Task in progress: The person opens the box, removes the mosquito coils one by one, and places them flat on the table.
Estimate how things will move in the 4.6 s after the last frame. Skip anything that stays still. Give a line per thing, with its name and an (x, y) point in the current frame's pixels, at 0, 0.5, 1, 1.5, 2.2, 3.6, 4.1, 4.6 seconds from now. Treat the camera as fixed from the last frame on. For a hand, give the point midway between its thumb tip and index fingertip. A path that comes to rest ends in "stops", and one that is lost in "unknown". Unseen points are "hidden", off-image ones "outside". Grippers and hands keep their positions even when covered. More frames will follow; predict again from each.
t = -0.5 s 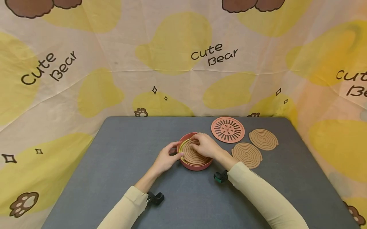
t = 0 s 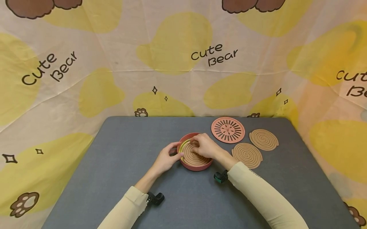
tan spiral mosquito coil: (196, 153) (197, 153) (196, 153) (198, 152) (201, 148) (251, 149) (272, 152) (286, 159)
right hand: (188, 147) (188, 148) (189, 145) (192, 143) (198, 136) (252, 137) (276, 142) (290, 149)

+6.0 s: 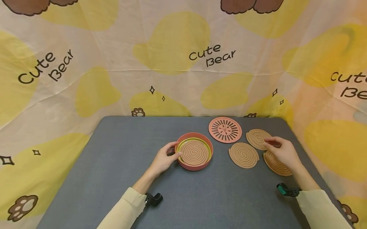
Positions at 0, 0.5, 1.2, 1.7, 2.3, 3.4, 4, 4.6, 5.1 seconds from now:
left hand: (178, 148) (178, 148) (179, 148) (178, 147) (177, 147) (193, 138) (196, 143) stops
right hand: (263, 142) (240, 141) (221, 143) (210, 145) (208, 148) stops

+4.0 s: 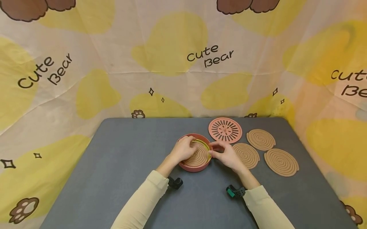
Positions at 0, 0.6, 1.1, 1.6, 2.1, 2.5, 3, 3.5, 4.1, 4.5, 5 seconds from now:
tan spiral mosquito coil: (194, 155) (195, 154) (195, 154) (195, 153) (191, 151) (184, 144) (166, 139) (145, 136) (129, 139) (128, 144) (129, 145)
left hand: (195, 143) (196, 145) (195, 144) (194, 143) (191, 141) (183, 134) (163, 129) (141, 126) (123, 130) (120, 136) (118, 140)

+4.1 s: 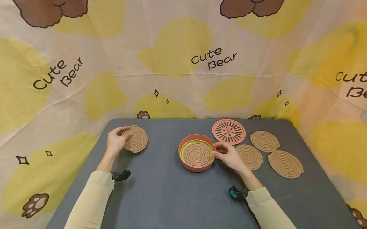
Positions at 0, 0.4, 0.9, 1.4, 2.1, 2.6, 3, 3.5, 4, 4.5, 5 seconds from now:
left hand: (129, 130) (126, 136) (124, 140) (130, 138) (151, 134) (167, 134) (177, 135) (192, 139) (198, 141) (200, 144) (199, 146)

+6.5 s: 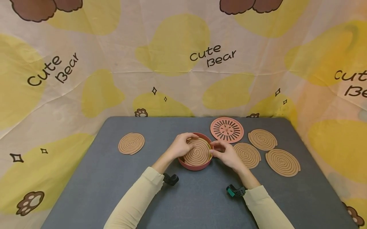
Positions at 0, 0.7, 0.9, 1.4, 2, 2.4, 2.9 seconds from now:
tan spiral mosquito coil: (197, 152) (191, 147) (187, 144) (174, 138) (159, 136) (158, 140) (158, 143)
left hand: (196, 142) (189, 135) (185, 132) (170, 127) (151, 127) (150, 132) (151, 136)

